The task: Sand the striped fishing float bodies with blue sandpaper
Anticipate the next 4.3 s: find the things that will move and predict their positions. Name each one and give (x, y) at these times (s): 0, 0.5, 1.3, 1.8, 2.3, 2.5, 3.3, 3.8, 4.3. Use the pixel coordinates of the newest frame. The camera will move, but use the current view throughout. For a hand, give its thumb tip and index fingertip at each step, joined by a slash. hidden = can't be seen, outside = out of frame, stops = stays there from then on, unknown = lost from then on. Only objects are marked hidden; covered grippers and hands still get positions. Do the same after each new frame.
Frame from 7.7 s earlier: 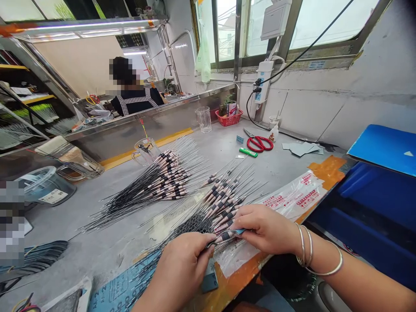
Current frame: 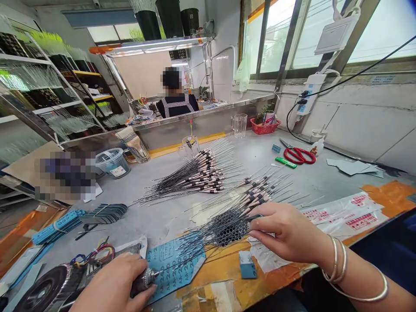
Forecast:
pink and black striped float: (250, 240) (247, 240) (297, 239) (272, 236) (267, 231) (268, 231) (264, 231) stops
folded blue sandpaper piece: (247, 266) (247, 266) (245, 262) (284, 237) (284, 209) (282, 206) (278, 213) stops
worn dark blue sandpaper strip: hidden hidden hidden (239, 219) (241, 224) (241, 224) (244, 225) (246, 224) (248, 223)
left hand: (154, 280)/(144, 286) (154, 281)/(144, 288) (170, 256)/(169, 249) (242, 238)/(244, 227) (249, 233)/(249, 239) (250, 234)/(251, 240) (250, 234)/(255, 231) (252, 235)/(258, 232) (253, 233)/(260, 232)
right hand: (254, 229)/(255, 234) (247, 232)/(250, 238) (251, 268)/(243, 268) (292, 250)/(291, 258) (290, 224)/(282, 224) (289, 222)/(281, 222) (282, 226)/(280, 233) stops

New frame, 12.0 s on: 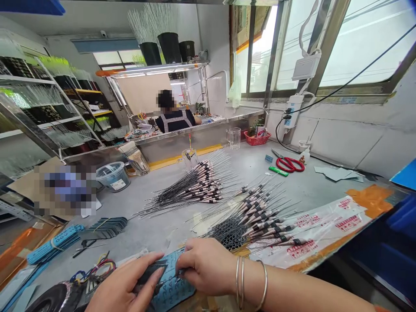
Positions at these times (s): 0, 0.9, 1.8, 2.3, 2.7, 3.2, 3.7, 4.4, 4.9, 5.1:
pink and black striped float: (294, 243) (293, 241) (295, 240) (295, 239) (296, 237) (296, 237) (296, 236) (243, 244) (248, 242) (249, 242)
small blue sandpaper strip: (180, 272) (207, 259) (221, 251) (235, 246) (238, 244) (245, 241) (241, 245) (251, 239) (258, 240) (258, 239)
worn dark blue sandpaper strip: (152, 270) (175, 277) (192, 267) (203, 259) (211, 254) (219, 250) (225, 249) (230, 248) (234, 247) (235, 246)
left hand: (164, 273)/(166, 256) (176, 277)/(184, 277) (194, 265)/(200, 268) (204, 258)/(209, 262) (213, 254)/(218, 257) (222, 250)/(227, 253) (226, 249)/(231, 254) (233, 248)/(239, 249) (238, 246)/(243, 246) (238, 245)/(244, 246)
right hand: (182, 274)/(178, 275) (209, 261)/(207, 262) (224, 253)/(224, 255) (240, 247)/(235, 249) (240, 244)/(238, 248) (248, 245)/(251, 246) (246, 247)/(250, 250) (252, 244)/(247, 242) (261, 245)/(253, 242) (262, 244)/(254, 242)

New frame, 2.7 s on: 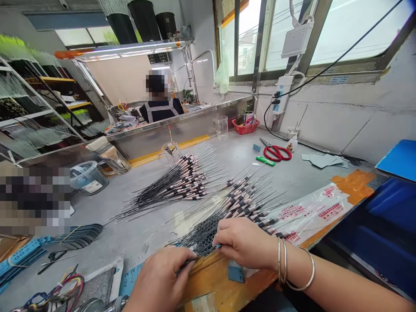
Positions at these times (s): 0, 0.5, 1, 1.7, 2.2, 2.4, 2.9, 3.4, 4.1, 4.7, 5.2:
pink and black striped float: (278, 235) (278, 235) (278, 234) (223, 246) (228, 244) (229, 244) (233, 242) (236, 241) (240, 239) (245, 236) (248, 235)
small blue sandpaper strip: (218, 246) (226, 243) (221, 247) (232, 240) (239, 240) (239, 239) (246, 238) (249, 237) (252, 236) (258, 232) (261, 232)
worn dark blue sandpaper strip: (188, 261) (198, 255) (204, 253) (209, 252) (213, 250) (215, 249) (217, 247) (221, 246) (227, 244) (232, 241) (239, 238)
left hand: (189, 261)/(196, 262) (200, 256)/(206, 257) (204, 254)/(211, 257) (212, 251)/(219, 252) (218, 249)/(224, 248) (218, 248)/(224, 248) (221, 247)/(227, 248) (225, 246)/(232, 247) (231, 244)/(239, 241) (235, 242)/(243, 239) (239, 242)/(246, 236)
right hand: (220, 247)/(218, 250) (228, 247)/(232, 248) (226, 249)/(230, 251) (232, 246)/(228, 243) (242, 246)/(233, 243) (243, 244)/(234, 243) (250, 242)/(240, 241) (254, 242)/(243, 242) (254, 239)/(245, 238) (258, 236)/(251, 236) (263, 233)/(260, 238)

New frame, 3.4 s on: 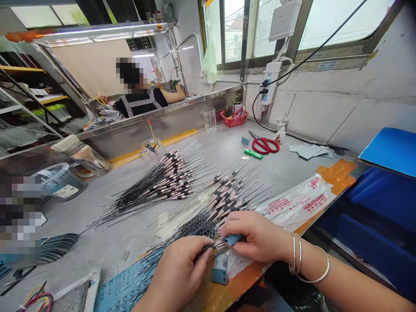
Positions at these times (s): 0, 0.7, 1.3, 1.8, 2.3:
pink and black striped float: (219, 244) (224, 240) (229, 237) (232, 236) (242, 231)
small blue sandpaper strip: (233, 238) (236, 236) (242, 233) (245, 231) (249, 229)
worn dark blue sandpaper strip: (204, 250) (210, 247) (216, 243) (222, 240) (237, 238)
left hand: (208, 250)/(215, 249) (214, 248)/(223, 243) (218, 245)/(227, 240) (222, 244)/(230, 237) (233, 243)/(242, 244)
right hand: (238, 243)/(227, 244) (238, 240)/(228, 240) (242, 236)/(235, 238) (247, 233)/(244, 239) (252, 231)/(243, 234)

